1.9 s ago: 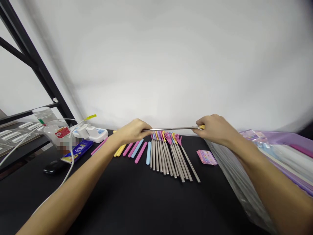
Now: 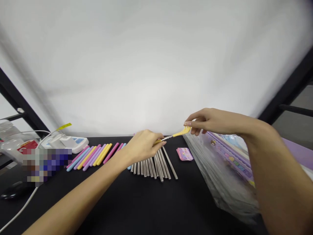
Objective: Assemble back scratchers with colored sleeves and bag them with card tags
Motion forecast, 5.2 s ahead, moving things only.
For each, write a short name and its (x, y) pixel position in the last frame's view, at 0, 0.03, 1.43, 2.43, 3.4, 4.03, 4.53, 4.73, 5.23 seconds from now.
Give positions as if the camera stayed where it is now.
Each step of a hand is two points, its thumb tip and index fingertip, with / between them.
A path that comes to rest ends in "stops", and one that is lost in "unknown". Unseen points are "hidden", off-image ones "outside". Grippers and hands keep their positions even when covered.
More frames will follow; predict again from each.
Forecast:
yellow telescopic back scratcher: (161, 140) (162, 141) (155, 134) (177, 131) (166, 147) (166, 137) (156, 142) (151, 138) (144, 136)
clear plastic bag: hidden hidden (175, 152) (153, 140) (136, 139) (136, 136) (139, 139) (129, 135) (126, 134)
left hand: (165, 143)/(160, 146) (167, 143)/(161, 147) (176, 138)/(165, 135) (152, 140)/(153, 124) (138, 137)/(134, 133) (143, 140)/(137, 131) (144, 138)/(139, 135) (136, 134)/(132, 129) (144, 140)/(132, 124)
right hand: (186, 128)/(187, 129) (189, 128)/(191, 129) (165, 130)/(164, 133) (167, 107)/(165, 117) (162, 149)/(159, 149) (161, 141)/(157, 139) (154, 148)/(158, 142) (168, 148)/(166, 143) (161, 145)/(160, 141)

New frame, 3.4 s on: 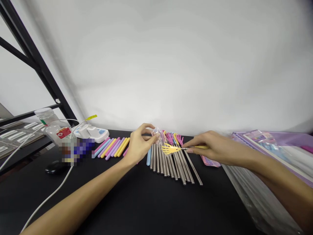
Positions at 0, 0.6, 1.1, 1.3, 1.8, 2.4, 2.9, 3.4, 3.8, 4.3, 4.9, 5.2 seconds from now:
yellow telescopic back scratcher: (191, 148) (192, 137) (180, 142) (175, 137) (168, 134) (159, 134) (162, 124) (166, 120) (165, 126) (174, 133) (181, 160) (190, 188)
clear plastic bag: (158, 136) (158, 133) (161, 136) (151, 131) (148, 129) (150, 130) (155, 116) (162, 115) (164, 127) (173, 133) (182, 165) (190, 190)
left hand: (160, 134)/(155, 130) (166, 137)/(159, 127) (167, 136)/(161, 132) (159, 131)/(154, 126) (168, 138)/(154, 120) (168, 134)/(167, 133) (177, 134)/(177, 133) (184, 142)/(177, 131) (182, 141)/(175, 133) (186, 156)/(185, 128) (164, 125)/(160, 120) (179, 143)/(170, 126)
right hand: (187, 150)/(182, 149) (187, 141)/(180, 139) (179, 148)/(183, 141) (195, 150)/(191, 143) (188, 145)/(185, 141) (178, 154)/(184, 146) (182, 147)/(189, 146) (189, 150)/(192, 148) (187, 157)/(186, 157) (186, 155)/(185, 151) (202, 193)/(204, 190) (191, 149)/(189, 145)

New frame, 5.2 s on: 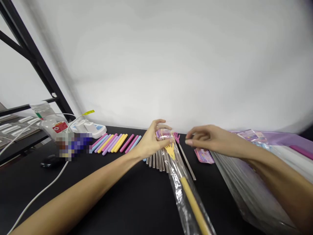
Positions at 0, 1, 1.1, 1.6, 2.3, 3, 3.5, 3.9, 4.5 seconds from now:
yellow telescopic back scratcher: (184, 183) (182, 204) (181, 203) (180, 202) (180, 203) (179, 200) (174, 198) stops
clear plastic bag: (183, 185) (180, 195) (179, 194) (178, 194) (178, 194) (177, 194) (172, 194) stops
pink and purple card tag: (204, 156) (204, 156) (204, 156) (206, 153) (202, 140) (188, 136) (189, 137) (187, 141) (182, 142)
left hand: (175, 140)/(167, 123) (185, 160)/(185, 134) (184, 159)/(183, 133) (184, 159)/(181, 134) (185, 159)/(184, 133) (186, 157)/(178, 122) (187, 157)/(180, 129) (188, 157)/(182, 130) (187, 154)/(178, 131)
right hand: (187, 146)/(185, 142) (208, 165)/(199, 149) (209, 164)/(200, 147) (212, 161)/(201, 147) (202, 147)/(198, 141) (188, 134)/(184, 133) (189, 138)/(190, 142) (188, 143)/(192, 142) (187, 139)/(186, 138)

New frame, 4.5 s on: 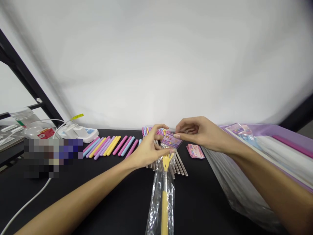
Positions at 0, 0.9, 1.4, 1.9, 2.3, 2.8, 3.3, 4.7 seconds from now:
yellow telescopic back scratcher: (165, 195) (179, 143) (267, 129) (287, 162) (244, 141) stops
clear plastic bag: (162, 193) (177, 144) (262, 125) (282, 159) (266, 151) (242, 138) stops
pink and purple card tag: (171, 140) (143, 121) (221, 96) (239, 128) (238, 128) stops
metal back scratcher with pink claw: (180, 161) (180, 161) (180, 161) (180, 161) (180, 161) (180, 161) (180, 161) (180, 150)
yellow handle sleeve: (114, 146) (114, 146) (114, 146) (114, 146) (114, 146) (114, 146) (114, 146) (141, 146)
left hand: (177, 152)/(168, 129) (153, 122)/(147, 119) (217, 132)/(213, 126) (289, 179)/(283, 164) (229, 151)/(226, 150) (132, 138)/(135, 141) (117, 139)/(123, 138) (145, 146)/(150, 145)
right hand: (176, 137)/(175, 136) (169, 149)/(176, 143) (248, 127)/(255, 123) (273, 155)/(278, 157) (229, 129)/(232, 132) (160, 136)/(163, 136) (171, 141)/(173, 141) (179, 144)/(177, 140)

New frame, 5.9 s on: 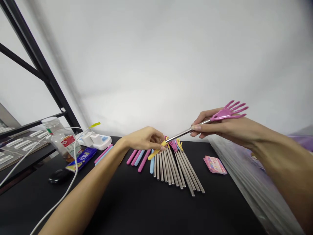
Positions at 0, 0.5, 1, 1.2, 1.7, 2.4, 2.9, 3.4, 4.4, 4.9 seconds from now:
metal back scratcher with pink claw: (202, 124) (201, 125) (197, 131) (193, 130) (173, 126) (173, 141) (174, 142) (182, 126) (193, 124) (188, 141)
yellow handle sleeve: (157, 151) (152, 150) (152, 156) (151, 153) (128, 162) (127, 156) (126, 156) stops
pink handle sleeve: (144, 161) (144, 161) (144, 161) (144, 161) (144, 161) (144, 161) (140, 162) (152, 162) (155, 148) (149, 143)
left hand: (167, 151)/(162, 150) (165, 152)/(164, 151) (166, 157)/(162, 156) (165, 154)/(161, 154) (142, 163)/(138, 162) (134, 148)/(134, 144) (144, 156)/(147, 151) (157, 160)/(155, 157) (169, 145)/(165, 146) (161, 143)/(156, 147)
right hand: (191, 127)/(193, 128) (194, 130)/(193, 129) (191, 135)/(189, 134) (189, 132)/(189, 132) (174, 117)/(178, 122) (168, 131)/(173, 138) (167, 134)/(177, 141) (181, 119)/(182, 123) (186, 118)/(187, 122) (193, 146)/(196, 147)

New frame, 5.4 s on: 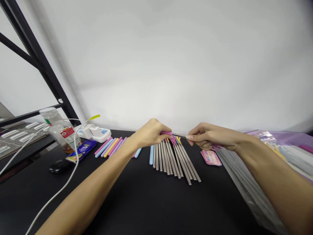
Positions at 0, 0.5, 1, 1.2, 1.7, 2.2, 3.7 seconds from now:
metal back scratcher with pink claw: (192, 139) (196, 135) (193, 139) (193, 138) (195, 136) (196, 138) (176, 131)
pink handle sleeve: (160, 134) (169, 132) (168, 132) (169, 134) (173, 134) hidden (159, 124)
right hand: (186, 141)/(197, 147) (192, 138)/(208, 143) (189, 139)/(194, 146) (191, 139)/(195, 147) (195, 141)/(201, 147) (193, 139)/(197, 146) (181, 135)/(183, 141)

